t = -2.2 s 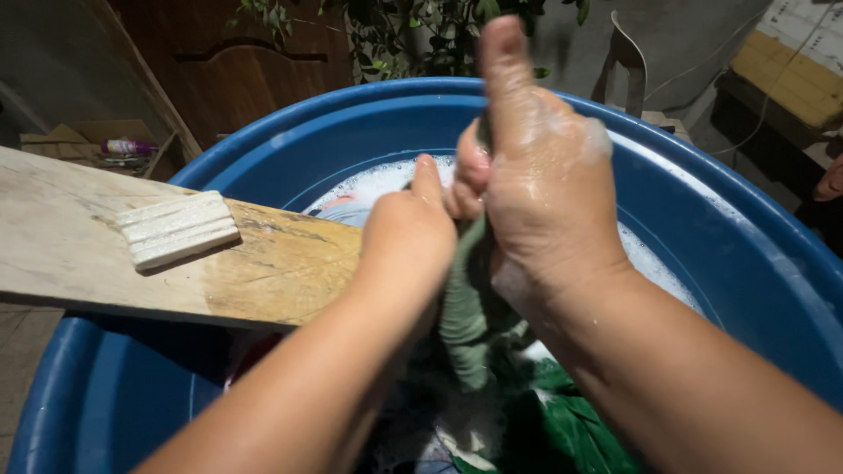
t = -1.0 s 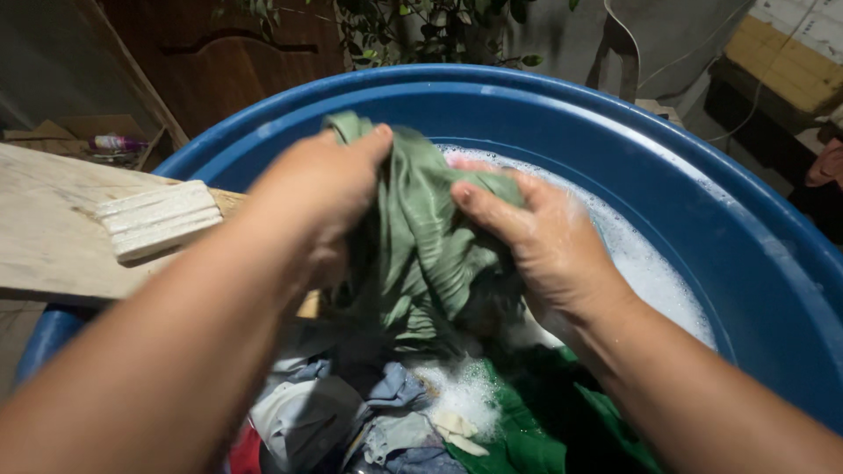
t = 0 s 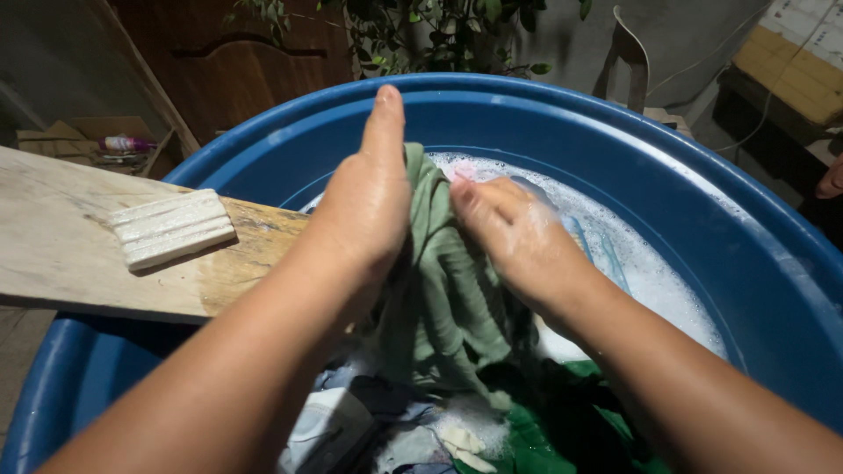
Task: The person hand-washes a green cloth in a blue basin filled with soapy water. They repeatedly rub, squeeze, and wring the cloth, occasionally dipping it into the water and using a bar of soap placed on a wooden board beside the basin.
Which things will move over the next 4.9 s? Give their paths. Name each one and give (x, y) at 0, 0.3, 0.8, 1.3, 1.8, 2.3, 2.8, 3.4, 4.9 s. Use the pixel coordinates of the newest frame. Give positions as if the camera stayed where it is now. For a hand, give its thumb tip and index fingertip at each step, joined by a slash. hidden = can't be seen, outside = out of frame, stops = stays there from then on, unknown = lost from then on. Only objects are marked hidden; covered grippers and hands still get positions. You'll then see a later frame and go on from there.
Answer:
sage green cloth: (441, 283) (455, 272) (463, 291) (427, 220) (450, 233) (477, 254) (453, 231) (486, 282) (487, 275)
left hand: (381, 99)/(437, 182) (448, 202)/(464, 209) (457, 267)/(446, 299) (385, 78)/(424, 103) (416, 165)/(428, 211) (500, 173)/(506, 222) (382, 108)/(404, 122) (427, 172)/(472, 207) (445, 170)/(498, 227)
right hand: (459, 190)/(455, 211) (460, 170)/(449, 154) (562, 46)/(511, 135) (448, 152)/(427, 162) (422, 67)/(451, 100) (555, 82)/(501, 162) (483, 164)/(470, 179) (513, 10)/(503, 106) (544, 40)/(514, 125)

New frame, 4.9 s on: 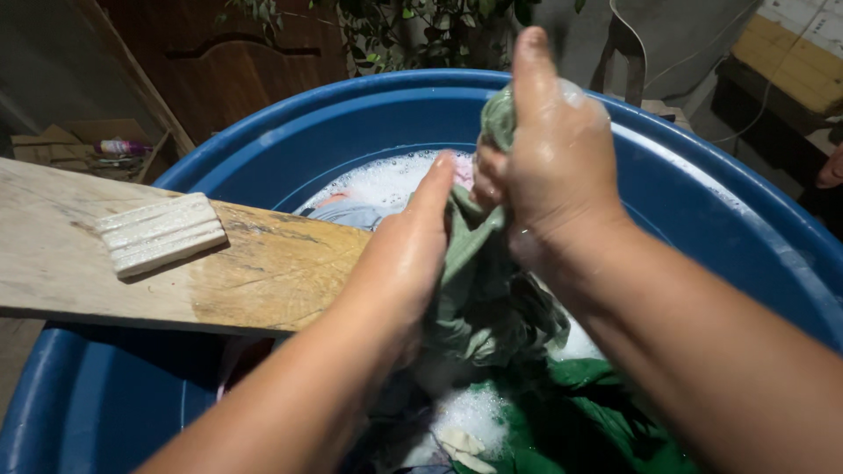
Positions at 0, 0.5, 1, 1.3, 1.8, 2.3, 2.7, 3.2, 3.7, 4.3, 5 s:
sage green cloth: (482, 270) (431, 229) (462, 240) (471, 245) (458, 258) (461, 237) (450, 258) (457, 202) (451, 210) (447, 217) (460, 208)
left hand: (437, 163)/(493, 221) (422, 91)/(450, 126) (380, 148)/(398, 204) (428, 162)/(425, 220) (421, 126)/(436, 171) (401, 154)/(406, 145) (427, 279)/(440, 229) (415, 168)/(438, 157) (430, 234)/(436, 235) (425, 237)/(440, 223) (435, 194)/(440, 176)
right hand: (536, 27)/(507, 116) (446, 200)/(440, 193) (439, 156)/(446, 143) (477, 62)/(484, 149) (500, 157)/(505, 202) (545, 161)/(552, 153) (446, 306)/(454, 215) (479, 207)/(482, 178) (473, 239)/(466, 226) (482, 239)/(467, 235) (479, 199)/(477, 204)

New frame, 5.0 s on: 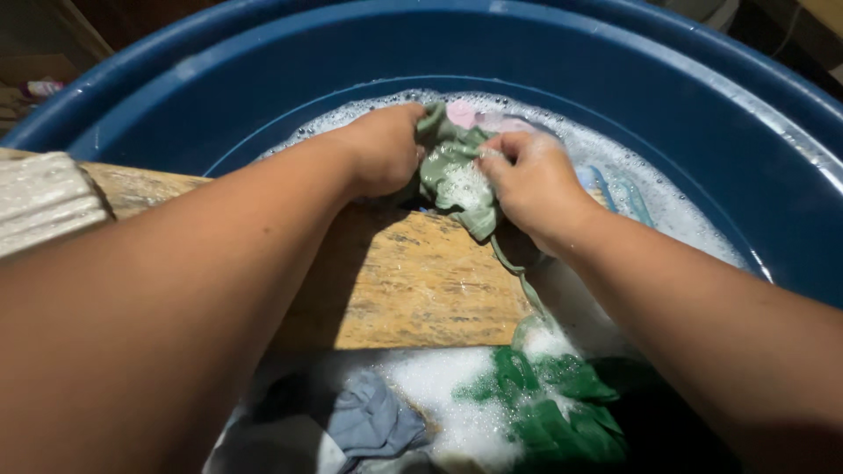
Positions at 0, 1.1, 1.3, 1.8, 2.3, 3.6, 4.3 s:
sage green cloth: (454, 171) (467, 369) (443, 423) (375, 340) (365, 312) (430, 344) (414, 429)
white ridged soap bar: (46, 204) (46, 204) (46, 204) (104, 197) (155, 191) (574, 254) (501, 182)
left hand: (423, 153)/(429, 130) (402, 292)/(417, 261) (340, 304)/(379, 305) (153, 249)/(57, 176) (154, 257)/(70, 195) (380, 252)/(389, 245) (426, 172)/(426, 235)
right hand: (479, 159)/(475, 165) (516, 293)/(496, 275) (554, 283)/(536, 261) (501, 281)/(499, 225) (450, 314)/(468, 237) (516, 275)/(552, 254) (447, 219)/(442, 226)

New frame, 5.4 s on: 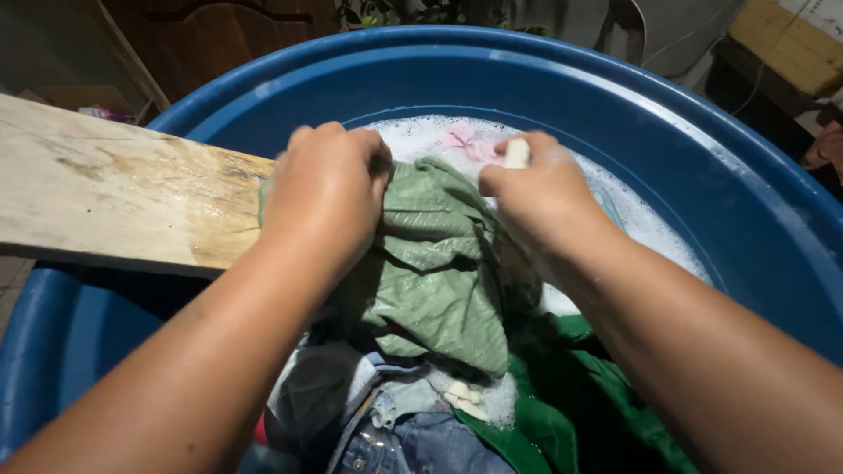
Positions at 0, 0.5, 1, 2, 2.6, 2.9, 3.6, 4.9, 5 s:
sage green cloth: (424, 263) (379, 273) (392, 269) (397, 275) (405, 285) (379, 261) (410, 269) (449, 254) (449, 255)
white ridged soap bar: (516, 155) (419, 196) (448, 232) (447, 201) (405, 149) (252, 157) (144, 184) stops
left hand: (380, 175)/(380, 169) (376, 186)/(373, 180) (376, 182)/(375, 180) (373, 184)/(368, 186) (397, 130)/(396, 117) (217, 107)/(233, 113) (354, 125)/(372, 83) (463, 117)/(488, 145) (465, 107)/(488, 135)
right hand: (481, 180)/(494, 146) (403, 238)/(388, 191) (447, 276)/(422, 230) (431, 243)/(414, 209) (398, 171)/(411, 114) (423, 189)/(444, 150) (419, 154)/(415, 163) (476, 102)/(471, 129) (474, 123)/(464, 128)

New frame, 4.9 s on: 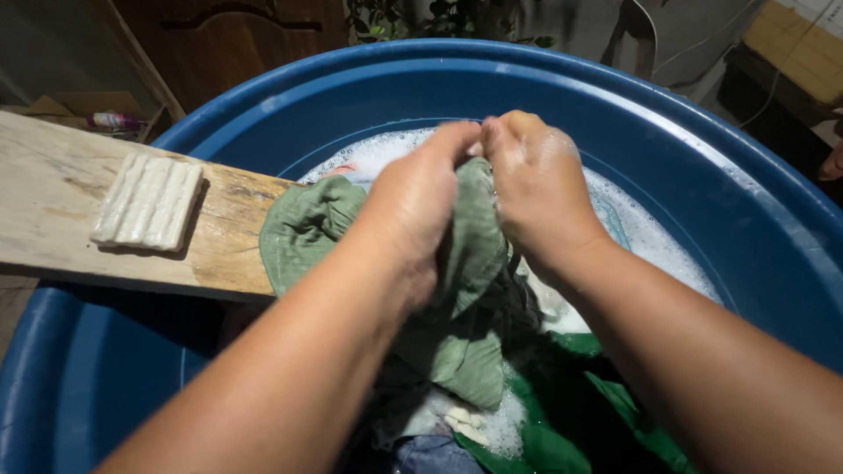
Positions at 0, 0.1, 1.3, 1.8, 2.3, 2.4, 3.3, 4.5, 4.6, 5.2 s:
sage green cloth: (454, 270) (455, 271) (448, 261) (463, 295) (440, 275) (445, 266) (349, 242) (449, 268) (450, 262) (450, 297)
left hand: (470, 133)/(495, 160) (472, 124)/(495, 151) (413, 103)/(442, 164) (466, 146)/(495, 185) (471, 154)/(463, 138) (460, 175)/(452, 171) (453, 151)/(487, 167) (402, 146)/(395, 148) (402, 121)/(400, 147) (435, 127)/(471, 147)
right hand: (484, 119)/(478, 144) (481, 139)/(471, 143) (487, 98)/(496, 133) (478, 84)/(487, 156) (488, 142)/(470, 177) (521, 89)/(499, 148) (421, 100)/(435, 141) (517, 137)/(509, 155) (493, 177)/(509, 145) (376, 133)/(421, 159)

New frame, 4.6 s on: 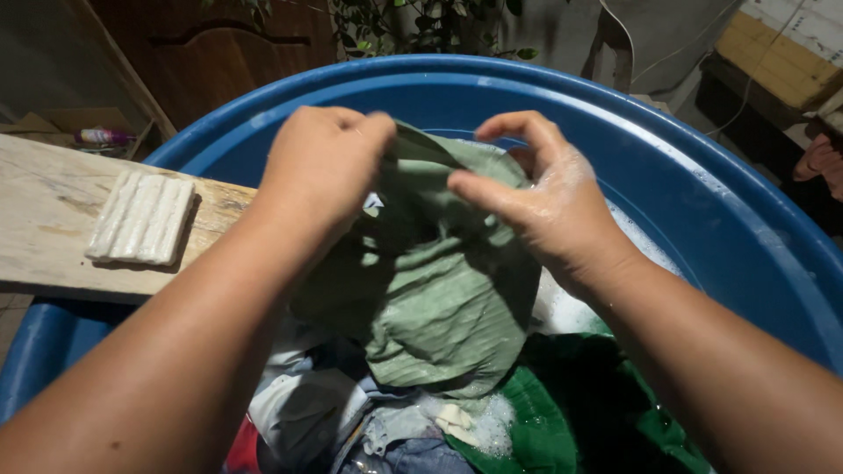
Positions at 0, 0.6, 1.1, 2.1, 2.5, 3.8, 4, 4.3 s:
sage green cloth: (435, 270) (434, 305) (441, 282) (437, 302) (448, 293) (457, 291) (452, 285) (421, 294)
left hand: (383, 135)/(382, 159) (415, 139)/(451, 158) (466, 126)/(498, 195) (427, 132)/(468, 168) (446, 127)/(486, 202) (443, 180)/(457, 224) (448, 157)/(457, 209) (425, 165)/(389, 173)
right hand: (473, 187)/(488, 155) (354, 148)/(399, 172) (466, 102)/(454, 144) (380, 115)/(447, 166) (462, 101)/(463, 146) (556, 56)/(512, 144) (497, 92)/(467, 135) (416, 221)/(426, 215)

